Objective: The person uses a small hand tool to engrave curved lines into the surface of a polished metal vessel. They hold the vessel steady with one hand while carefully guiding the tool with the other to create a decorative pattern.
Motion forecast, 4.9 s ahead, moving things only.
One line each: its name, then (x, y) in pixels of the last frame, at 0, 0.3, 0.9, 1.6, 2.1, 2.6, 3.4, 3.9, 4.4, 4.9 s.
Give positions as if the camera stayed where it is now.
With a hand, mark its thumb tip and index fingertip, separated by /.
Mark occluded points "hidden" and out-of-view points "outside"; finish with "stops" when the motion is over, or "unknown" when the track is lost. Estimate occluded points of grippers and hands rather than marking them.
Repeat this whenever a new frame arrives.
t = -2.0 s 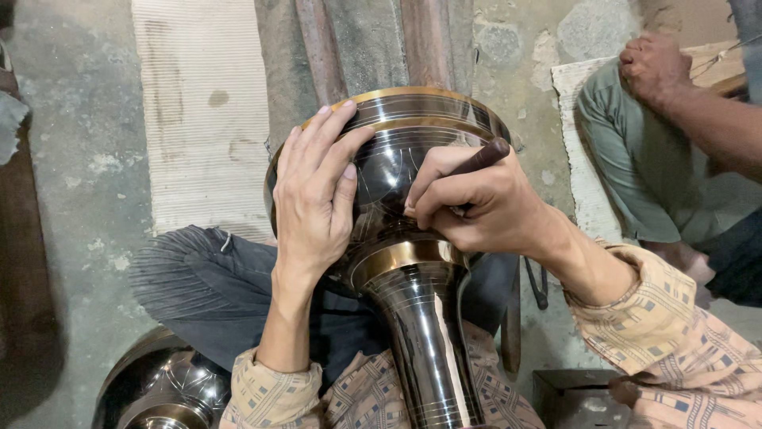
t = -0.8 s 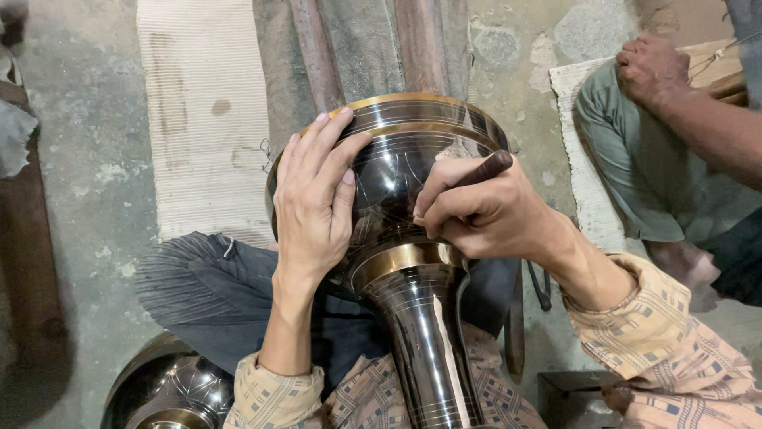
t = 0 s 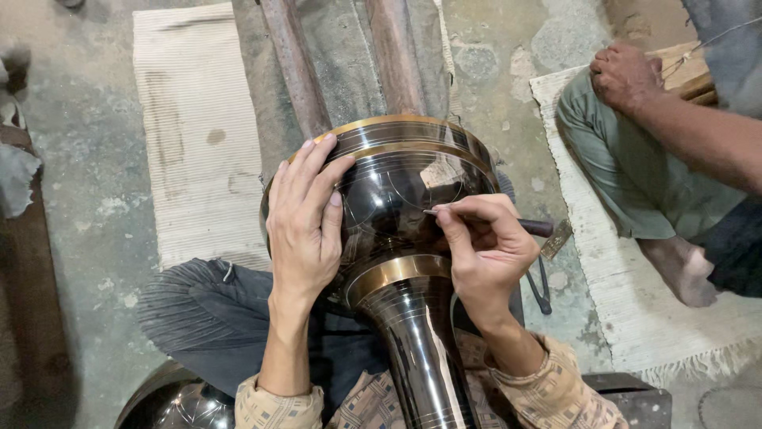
engraving tool with dark handle: (491, 220) (489, 224) (487, 228) (484, 229) (481, 234) (476, 239) (472, 244) (466, 247) (468, 244) (518, 216)
left hand: (336, 188)/(348, 154) (337, 188)/(349, 154) (339, 187)/(350, 153) (337, 185)/(348, 151) (336, 187)/(349, 150) (337, 187)/(350, 150) (335, 187)/(350, 150) (336, 187)/(351, 150) (339, 187)/(350, 153) (387, 358)/(425, 292)
right hand: (443, 210)/(451, 208) (443, 210)/(449, 213) (440, 214)/(446, 223) (435, 217)/(443, 229) (434, 223)/(438, 234) (428, 230)/(433, 240) (422, 237)/(428, 247) (417, 240)/(423, 250) (422, 241)/(429, 249) (501, 194)/(495, 203)

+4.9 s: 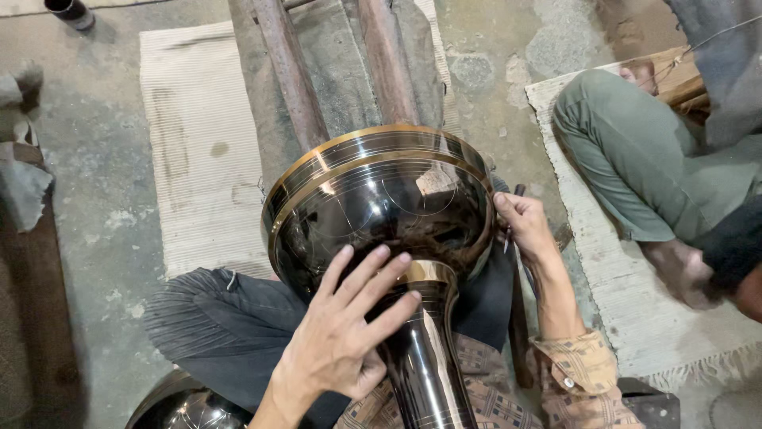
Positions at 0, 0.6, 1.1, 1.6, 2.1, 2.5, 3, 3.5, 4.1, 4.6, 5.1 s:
engraving tool with dark handle: (513, 214) (515, 163) (504, 177) (463, 186) (464, 189) (464, 189) (463, 192) (463, 197) (465, 205) (466, 213) (468, 223)
left hand: (381, 358)/(415, 292) (449, 383)/(450, 384) (388, 355)/(377, 267) (352, 212)/(333, 153) stops
right hand: (495, 193)/(490, 202) (476, 160)/(481, 158) (464, 187)/(484, 137) (419, 194)/(424, 165) (421, 195)/(425, 190) (417, 194)/(422, 196) (420, 196)/(424, 201) (419, 203)/(425, 208) (422, 210)/(427, 217) (421, 219)/(430, 228) (421, 228)/(429, 240)

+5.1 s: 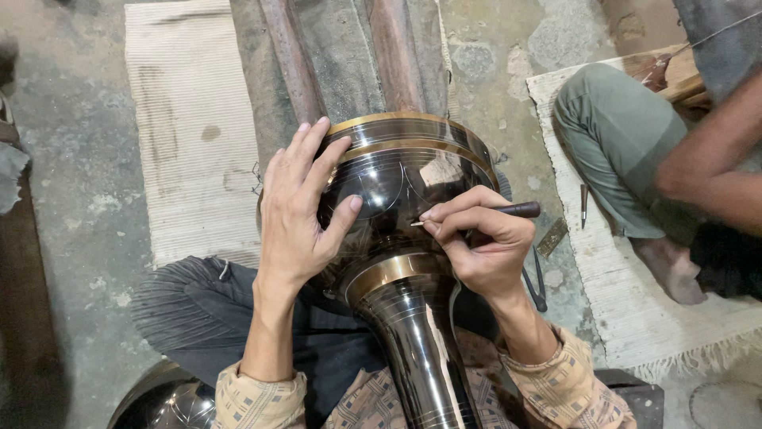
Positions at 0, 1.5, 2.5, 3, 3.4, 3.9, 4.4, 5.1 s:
engraving tool with dark handle: (477, 216) (476, 190) (434, 180) (429, 178) (431, 182) (435, 186) (441, 190) (451, 194)
right hand: (429, 220)/(438, 232) (429, 205)/(436, 191) (396, 205)/(388, 213) (392, 202)/(391, 214) (403, 209)/(398, 220) (408, 214)/(404, 226) (412, 219)/(410, 229) (416, 230)/(420, 239)

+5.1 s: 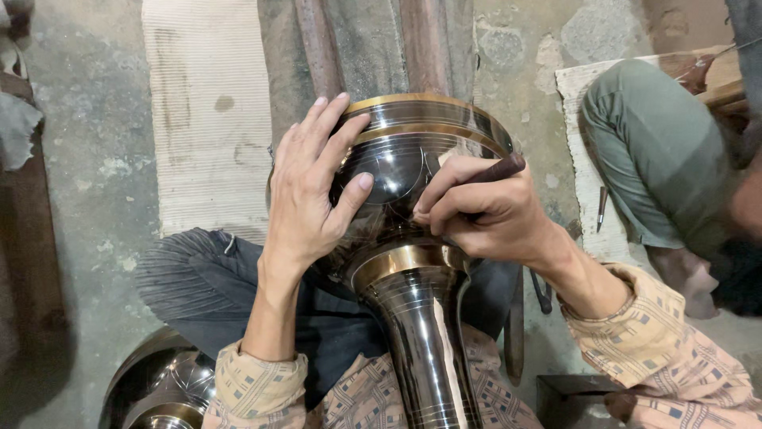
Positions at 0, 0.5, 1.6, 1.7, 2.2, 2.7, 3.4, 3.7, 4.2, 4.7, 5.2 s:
engraving tool with dark handle: (472, 185) (478, 192) (517, 211) (518, 212) (516, 216) (511, 222) (506, 228) (499, 232) (487, 238) (488, 211) (452, 162)
right hand: (432, 220)/(435, 228) (443, 226)/(443, 232) (477, 200)/(484, 213) (477, 198)/(483, 212) (472, 198)/(480, 214) (469, 205)/(477, 221) (462, 210)/(471, 228) (454, 216)/(461, 231) (437, 225)/(447, 240) (436, 209)/(445, 222) (412, 187)/(407, 191)

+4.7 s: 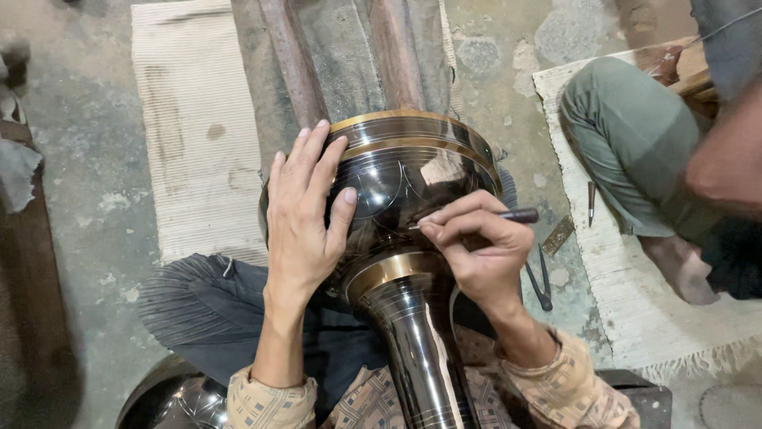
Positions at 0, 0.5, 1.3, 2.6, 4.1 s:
engraving tool with dark handle: (476, 222) (437, 178) (438, 178) (448, 183) (462, 192)
right hand: (426, 223)/(436, 235) (401, 204)/(395, 209) (409, 204)/(400, 212) (426, 217)/(420, 224) (436, 230)/(436, 236)

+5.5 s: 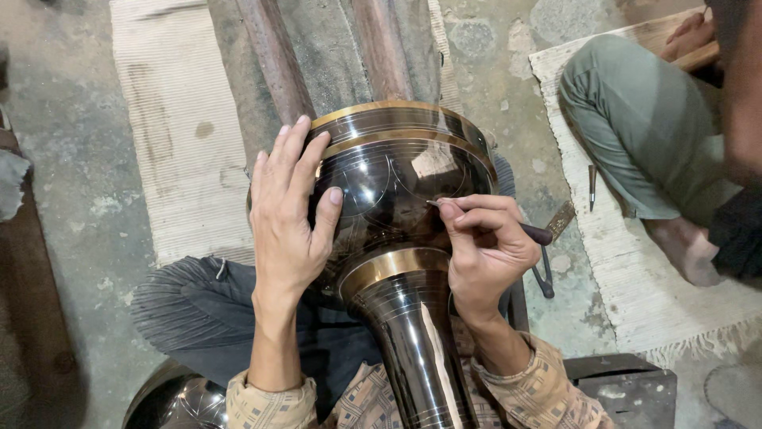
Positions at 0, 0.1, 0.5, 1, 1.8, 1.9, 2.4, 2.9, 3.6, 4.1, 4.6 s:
engraving tool with dark handle: (489, 219) (489, 220) (488, 224) (486, 226) (483, 228) (479, 230) (474, 234) (472, 235) (468, 238) stops
right hand: (444, 207)/(454, 220) (445, 207)/(455, 222) (444, 209)/(455, 224) (440, 211)/(450, 226) (436, 215)/(444, 228) (433, 218)/(441, 232) (429, 222)/(437, 236) (427, 225)/(435, 239) (421, 228)/(429, 243) stops

